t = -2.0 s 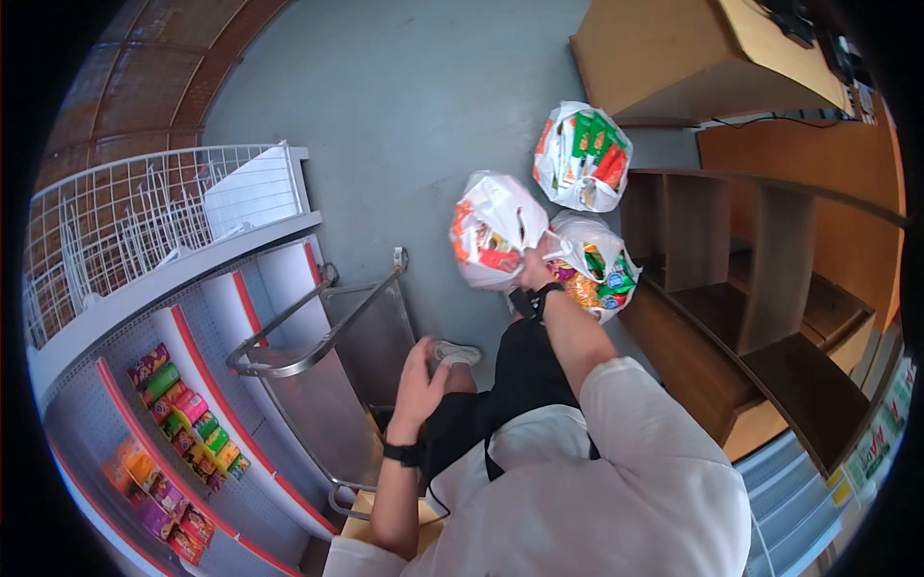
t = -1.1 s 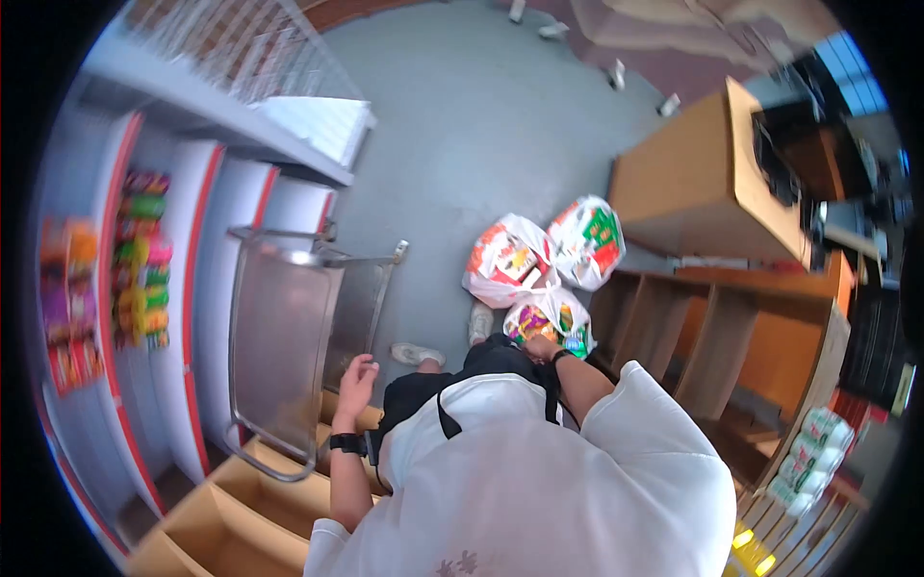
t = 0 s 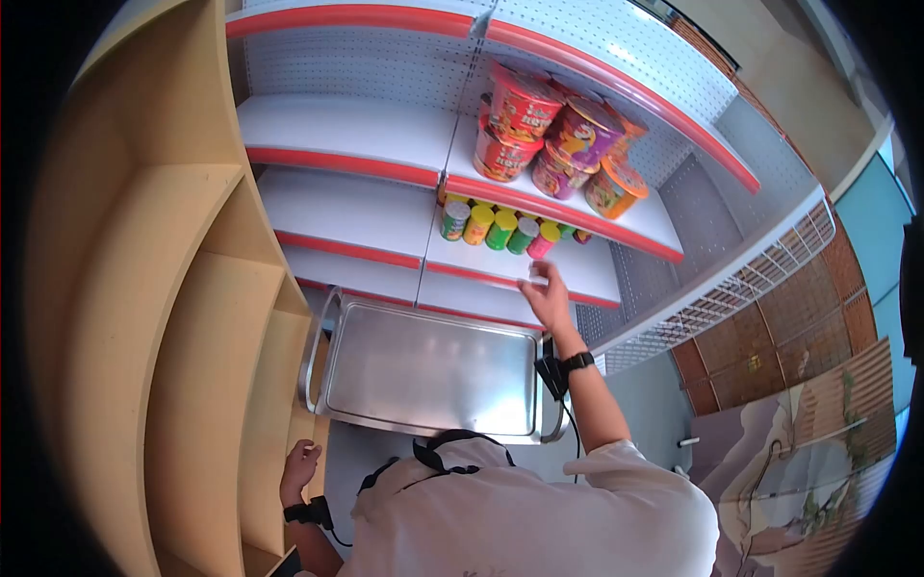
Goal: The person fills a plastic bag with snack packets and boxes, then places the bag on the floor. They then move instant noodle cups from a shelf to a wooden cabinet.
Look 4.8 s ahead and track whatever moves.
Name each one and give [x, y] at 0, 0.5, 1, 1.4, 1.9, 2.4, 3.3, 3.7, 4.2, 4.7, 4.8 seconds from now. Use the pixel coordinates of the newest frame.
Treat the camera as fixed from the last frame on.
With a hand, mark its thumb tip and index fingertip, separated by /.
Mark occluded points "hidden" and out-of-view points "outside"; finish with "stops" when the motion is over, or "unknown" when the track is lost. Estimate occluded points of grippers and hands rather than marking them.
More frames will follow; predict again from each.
stack of two red noodle cups: [513, 127] [516, 121] [503, 106] [292, 250] hidden hidden hidden hidden hidden hidden hidden
stack of two purple noodle cups: [575, 147] [575, 147] [575, 147] [575, 147] [575, 147] [575, 147] [575, 147] [579, 146] [585, 132] [389, 238] [295, 286]
left hand: [318, 447]/[312, 443] [339, 430]/[331, 428] [334, 469]/[327, 467] [295, 540]/[287, 536] outside outside [329, 450]/[326, 447] [359, 422]/[355, 420] [338, 462]/[332, 460] [307, 530]/[297, 518] [278, 559]/[254, 534]
right hand: [520, 284]/[534, 266] [482, 152]/[535, 136] [468, 150]/[528, 123] [290, 354]/[345, 255] unknown

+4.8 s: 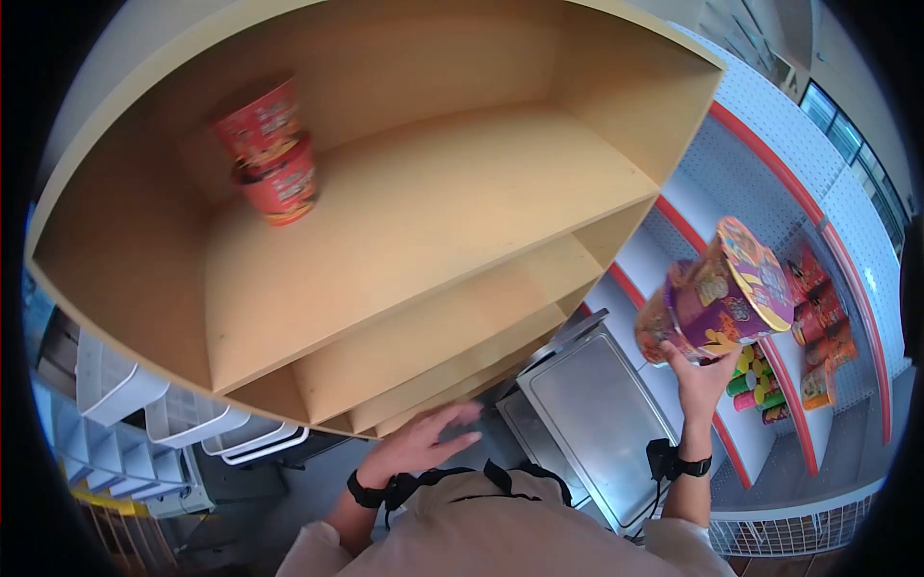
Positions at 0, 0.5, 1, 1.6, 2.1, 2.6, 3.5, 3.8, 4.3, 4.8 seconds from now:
stack of two purple noodle cups: [713, 299] [441, 233] [554, 104] [511, 96] [505, 88] [505, 99] stops
left hand: [476, 443]/[473, 411] [474, 344]/[389, 243] [566, 169]/[488, 95] [521, 218]/[489, 174] [337, 389]/[339, 380] [322, 431]/[324, 424] [302, 467]/[306, 462] [310, 466]/[315, 461] [387, 444]/[390, 436] [554, 397]/[551, 387]
right hand: [670, 346]/[718, 323] [449, 351]/[501, 236] [548, 206]/[564, 121] [513, 131]/[527, 89] [495, 121]/[523, 84] [408, 193]/[438, 148] [293, 187]/[300, 131] [295, 187]/[302, 130] [419, 238]/[422, 195] [767, 327]/[770, 326]

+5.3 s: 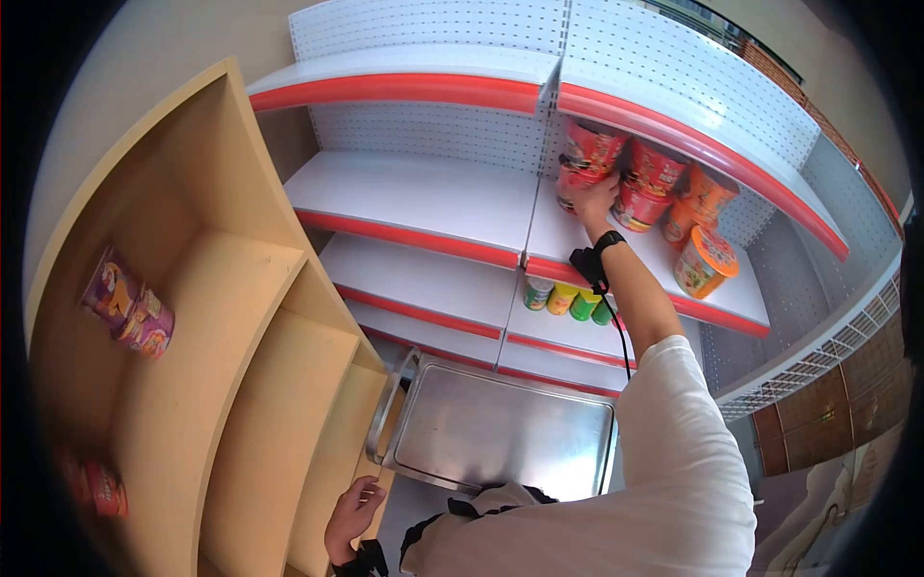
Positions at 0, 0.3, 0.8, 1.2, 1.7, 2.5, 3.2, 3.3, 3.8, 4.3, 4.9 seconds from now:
stack of two red noodle cups: [586, 164] [583, 163] [537, 265] [161, 473] [104, 503] [100, 499] [123, 523] stops
stack of two red noodle cups: [647, 188] [647, 188] [647, 188] [647, 188] [647, 188] [647, 188] [646, 190] [647, 184] [639, 183] [579, 268] [81, 470]
left hand: [384, 492]/[377, 480] [374, 507]/[366, 495] [341, 548]/[335, 535] outside outside outside [403, 487]/[398, 474] [409, 482]/[405, 469] [398, 487]/[390, 477] [344, 549]/[339, 537] outside
right hand: [559, 183]/[617, 171] [563, 183]/[607, 170] [519, 313]/[568, 263] [206, 559]/[178, 482] unknown

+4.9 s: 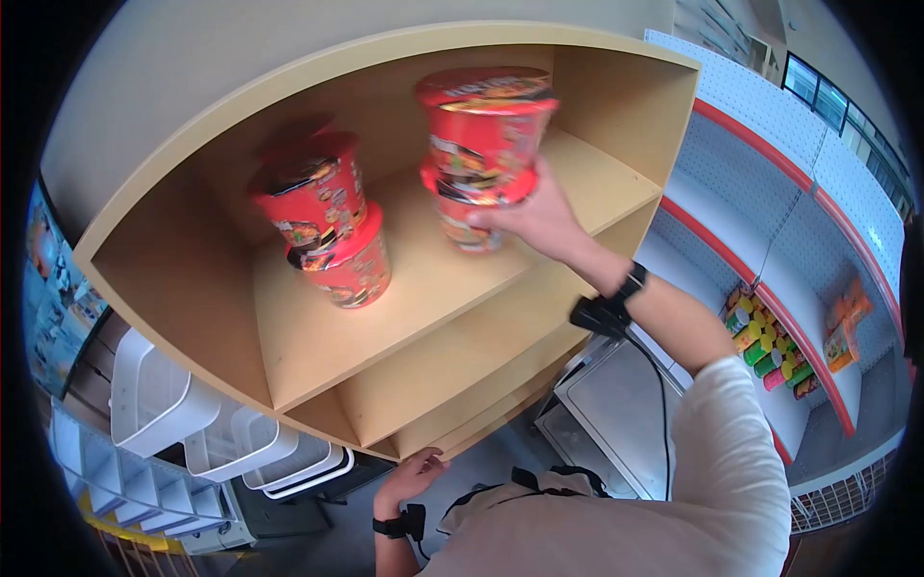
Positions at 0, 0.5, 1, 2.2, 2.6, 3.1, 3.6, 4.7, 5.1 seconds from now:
stack of two red noodle cups: [484, 159] [392, 151] [392, 153] hidden hidden [378, 172] stops
single orange noodle cup: [840, 348] [840, 348] [840, 348] [840, 345] [803, 290] stops
stack of two orange noodle cups: [847, 307] [847, 307] [847, 307] [847, 307] [847, 307] [845, 315] [843, 349] [462, 185] [429, 184]
left hand: [449, 466]/[442, 454] [407, 489]/[399, 480] [408, 484]/[401, 475] [652, 394]/[644, 389] [648, 395]/[639, 392] [641, 397]/[631, 394] [613, 406]/[605, 400] [497, 449]/[497, 436] [472, 455]/[471, 445]
right hand: [476, 214]/[510, 154] [391, 182]/[425, 136] [393, 187]/[424, 137] [831, 356]/[854, 351] [821, 326]/[837, 319] [834, 317]/[851, 327] [824, 365]/[843, 366] [479, 230]/[495, 175] [443, 231]/[467, 167]

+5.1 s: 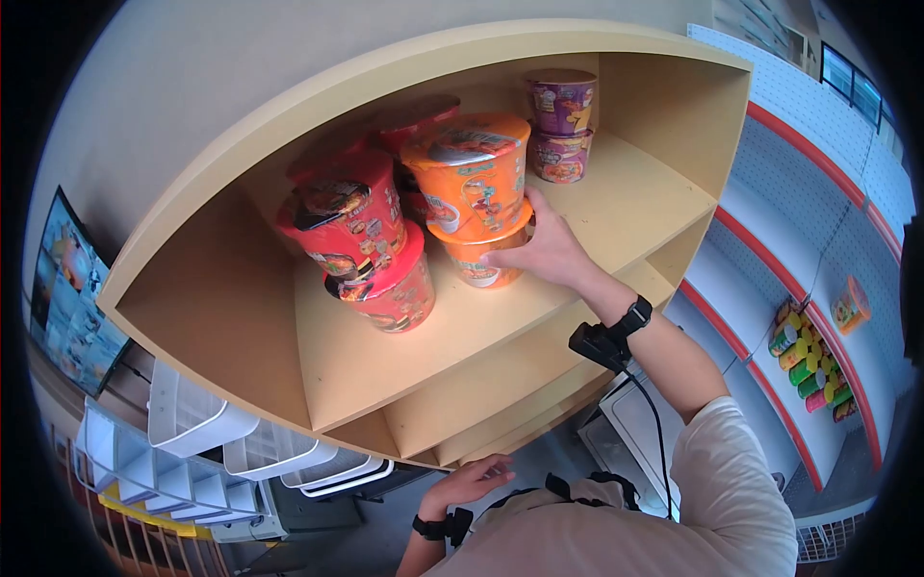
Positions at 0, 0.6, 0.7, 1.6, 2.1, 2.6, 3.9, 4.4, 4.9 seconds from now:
stack of two purple noodle cups: [560, 127] [560, 127] [560, 127] [560, 127] [560, 127] [560, 127] [555, 119] [523, 125] [514, 124]
single orange noodle cup: [850, 306] [850, 306] [850, 306] [850, 306] [851, 302] [755, 247] [552, 202] stops
stack of two orange noodle cups: [475, 202] [467, 199] [466, 198] [444, 214] stops
left hand: [510, 477]/[511, 465] [505, 480]/[502, 469] [504, 482]/[501, 470] [662, 439]/[657, 431] [690, 424]/[679, 418] [617, 419]/[608, 414] [543, 417]/[536, 413] [543, 428]/[535, 425] [532, 435]/[526, 430]
right hand: [489, 258]/[515, 185] [460, 232]/[496, 166] [460, 232]/[494, 169] [813, 353]/[822, 344] [839, 308]/[856, 304] [751, 287]/[788, 239] [575, 128]/[566, 130] [549, 136]/[538, 139] [574, 137]/[561, 130]

